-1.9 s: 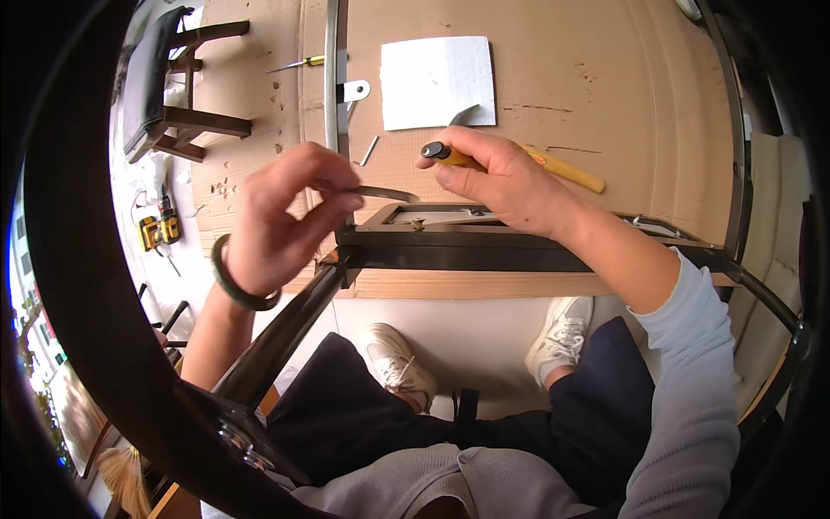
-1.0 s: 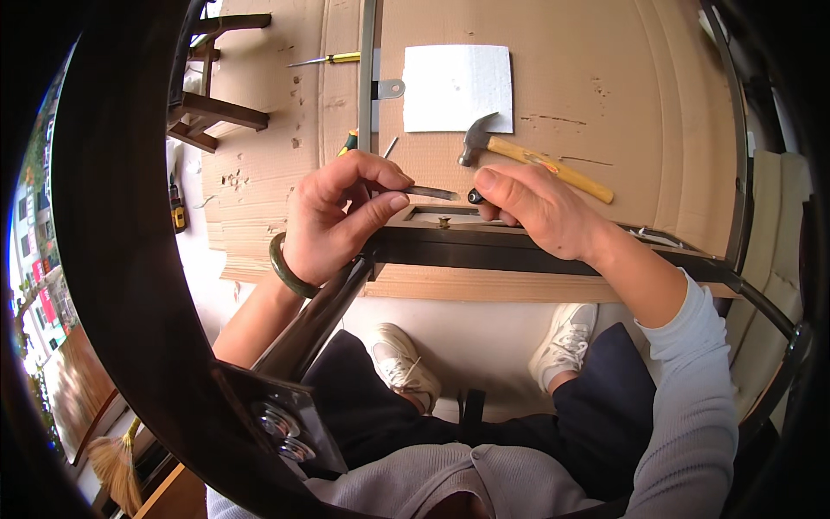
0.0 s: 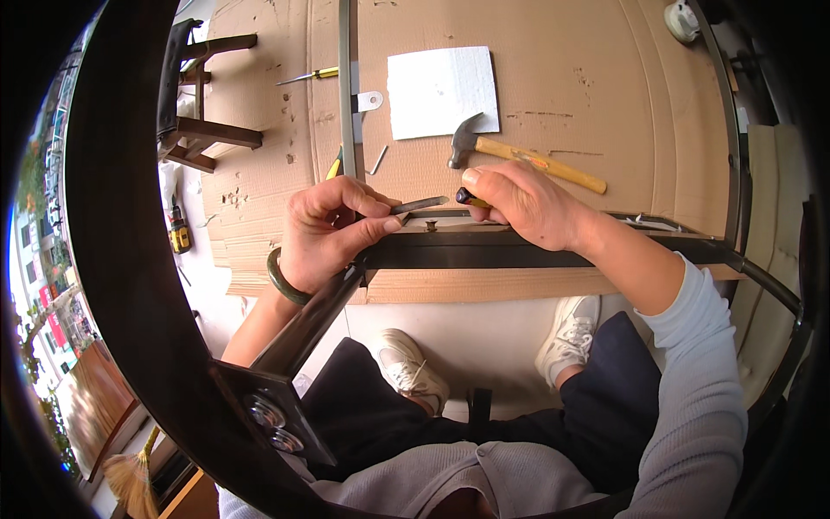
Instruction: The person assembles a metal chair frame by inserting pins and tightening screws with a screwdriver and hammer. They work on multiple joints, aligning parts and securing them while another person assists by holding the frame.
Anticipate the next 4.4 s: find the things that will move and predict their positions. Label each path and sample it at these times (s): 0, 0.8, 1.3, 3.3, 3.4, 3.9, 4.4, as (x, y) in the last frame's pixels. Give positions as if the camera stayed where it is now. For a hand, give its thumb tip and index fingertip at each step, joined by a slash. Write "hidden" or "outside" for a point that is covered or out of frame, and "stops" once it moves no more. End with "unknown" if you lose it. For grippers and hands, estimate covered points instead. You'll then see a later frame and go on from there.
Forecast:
right hand: (469, 170)/(490, 215) (465, 181)/(474, 211) (464, 181)/(479, 209) (462, 178)/(497, 217) (462, 179)/(497, 218) (462, 184)/(493, 215) (478, 159)/(515, 215)

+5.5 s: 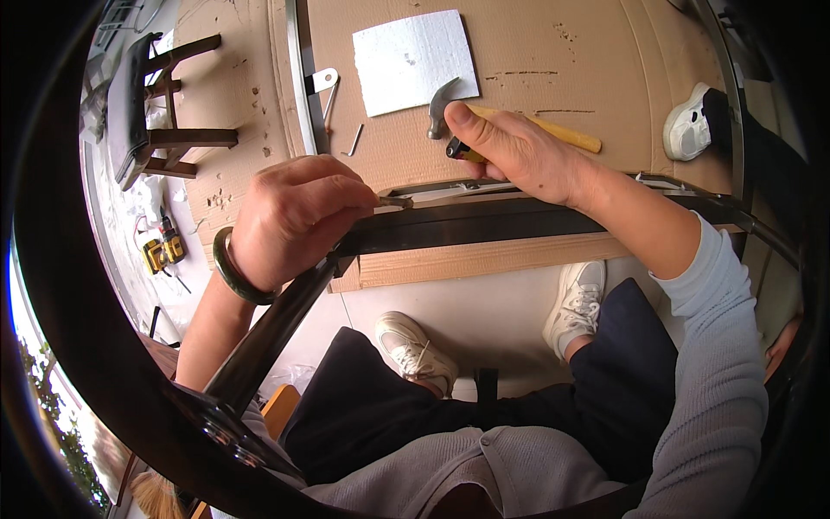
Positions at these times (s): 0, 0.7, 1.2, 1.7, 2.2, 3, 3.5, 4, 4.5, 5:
yellow lighter with black top: (467, 153) (467, 153) (468, 152) (468, 152) (468, 150) (473, 143) (487, 181) (478, 328) (484, 315) (483, 310)
thin dark metal strip: (390, 201) (392, 203) (390, 203) (391, 204) (382, 198) (373, 156) (289, 234) (368, 288) (447, 298) (443, 291)
left hand: (358, 206)/(363, 203) (348, 204)/(369, 199) (356, 211)/(369, 197) (352, 204)/(371, 192) (341, 190)/(363, 181) (347, 149)/(344, 143) (278, 241)/(285, 231) (371, 298)/(375, 297) (443, 306)/(452, 303) (437, 299)/(447, 295)
right hand: (458, 109)/(497, 179) (455, 106)/(490, 166) (457, 107)/(489, 167) (458, 105)/(491, 171) (456, 96)/(487, 169) (459, 92)/(488, 163) (458, 217)/(494, 184) (465, 342)/(474, 327) (471, 330)/(482, 319) (472, 326)/(482, 312)

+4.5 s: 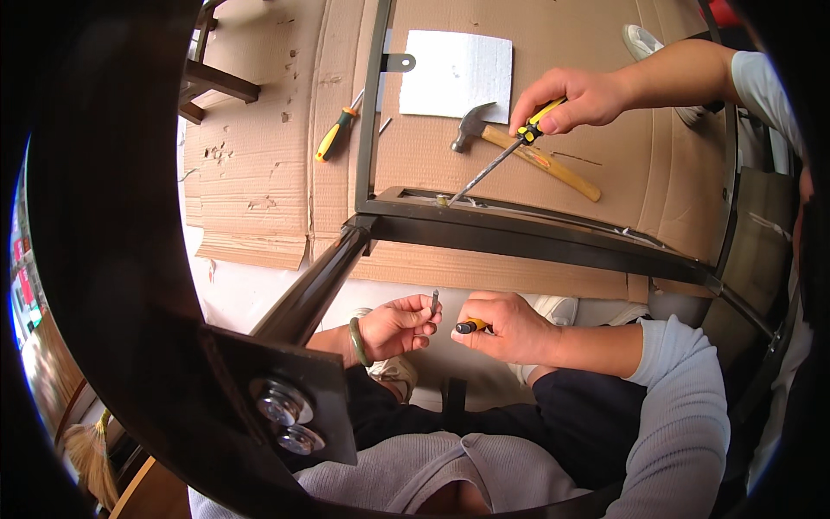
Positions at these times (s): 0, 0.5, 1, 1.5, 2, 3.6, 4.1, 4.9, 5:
yellow lighter with black top: (473, 326) (473, 320) (485, 307) (486, 308) (539, 284) (523, 320) (564, 249) (542, 195) (538, 193)
thin dark metal strip: (434, 304) (433, 297) (438, 303) (454, 306) (492, 267) (472, 315) (496, 229) (487, 197) (481, 201)
left hand: (429, 311)/(438, 310) (426, 303)/(436, 301) (432, 308)/(443, 305) (441, 311)/(452, 301) (382, 246)/(391, 247) (395, 286)/(400, 293) (340, 253)/(330, 259) (358, 189)/(369, 167) (361, 190)/(374, 169)
right hand: (459, 338)/(470, 329) (460, 334)/(471, 323) (460, 318)/(466, 309) (455, 318)/(458, 304) (494, 276)/(498, 255) (491, 317)/(484, 304) (516, 236)/(517, 217) (506, 193)/(504, 192) (503, 194)/(501, 198)

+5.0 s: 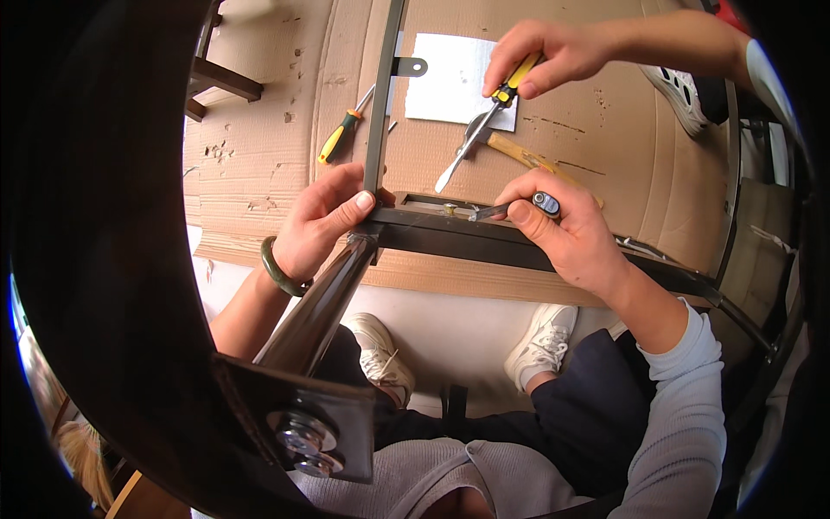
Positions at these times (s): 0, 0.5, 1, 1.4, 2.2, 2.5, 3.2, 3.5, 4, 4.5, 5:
yellow lighter with black top: (547, 205) (556, 198) (548, 198) (523, 184) stops
thin dark metal strip: (490, 211) (503, 197) (495, 201) (475, 199) (477, 208) stops
right hand: (512, 205)/(509, 208) (523, 192)/(519, 203) (514, 195)/(512, 202) (491, 191)/(483, 198) unknown

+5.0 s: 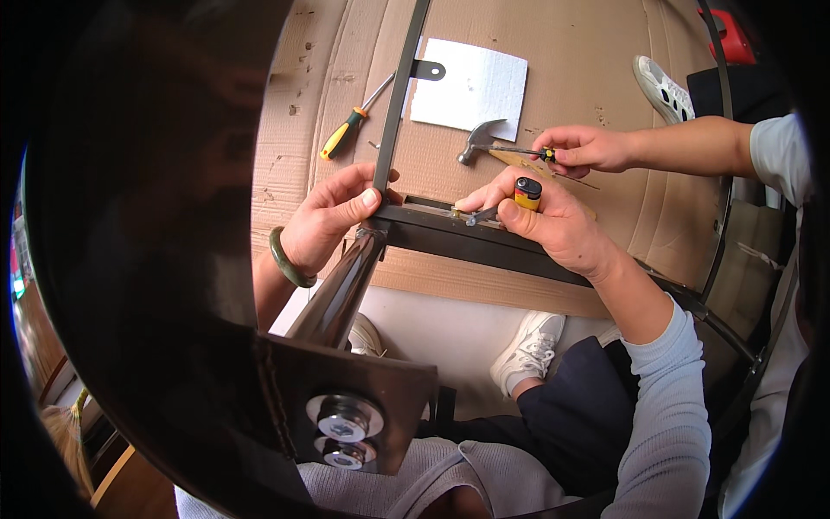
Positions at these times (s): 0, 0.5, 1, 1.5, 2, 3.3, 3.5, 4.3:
yellow lighter with black top: (527, 196) (527, 195) (573, 179) (518, 300) (518, 311) (495, 296) (487, 280) (470, 314)
thin dark metal strip: (485, 214) (485, 213) (536, 190) (482, 342) (477, 341) (456, 316) (446, 295) (436, 323)
left hand: (377, 192)/(395, 178) (377, 192)/(395, 178) (374, 191)/(394, 177) (357, 229)/(373, 228) (427, 354)/(436, 338) (451, 328)/(458, 296) (445, 313)/(447, 280) (434, 333)/(439, 318)
right hand: (497, 204)/(482, 211) (497, 203)/(485, 211) (551, 181)/(527, 186) (499, 327)/(492, 324) (493, 345)/(485, 336) (472, 321)/(461, 311) (466, 302)/(452, 293) (447, 325)/(435, 329)

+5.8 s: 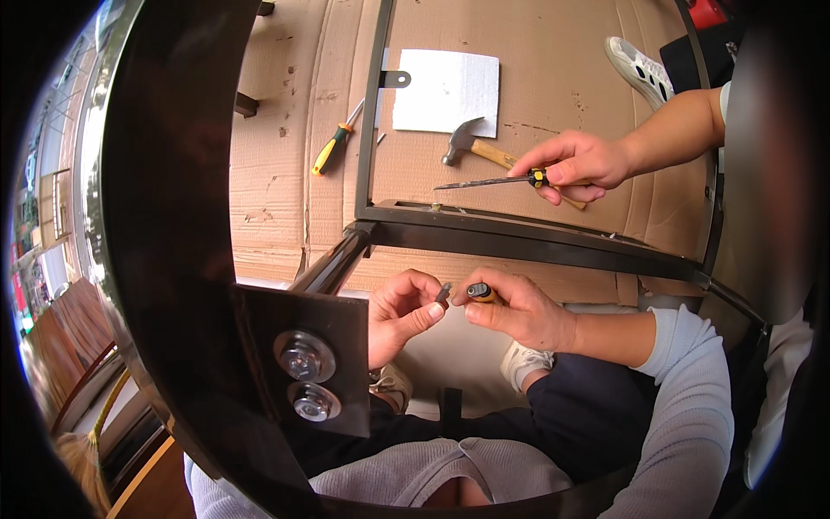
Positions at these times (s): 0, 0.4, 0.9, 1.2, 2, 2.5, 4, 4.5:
yellow lighter with black top: (482, 293) (501, 247) (504, 258) (500, 287) stops
thin dark metal strip: (442, 295) (445, 274) (446, 274) (451, 282) (457, 287) (458, 287) (458, 288) hidden
left hand: (439, 308)/(440, 298) (440, 291)/(445, 287) (442, 293)/(446, 287) (446, 300)/(448, 290) stops
right hand: (470, 313)/(458, 306) (484, 269)/(471, 232) (490, 273)/(476, 257) (499, 246)/(487, 308) (492, 250)/(500, 301) stops

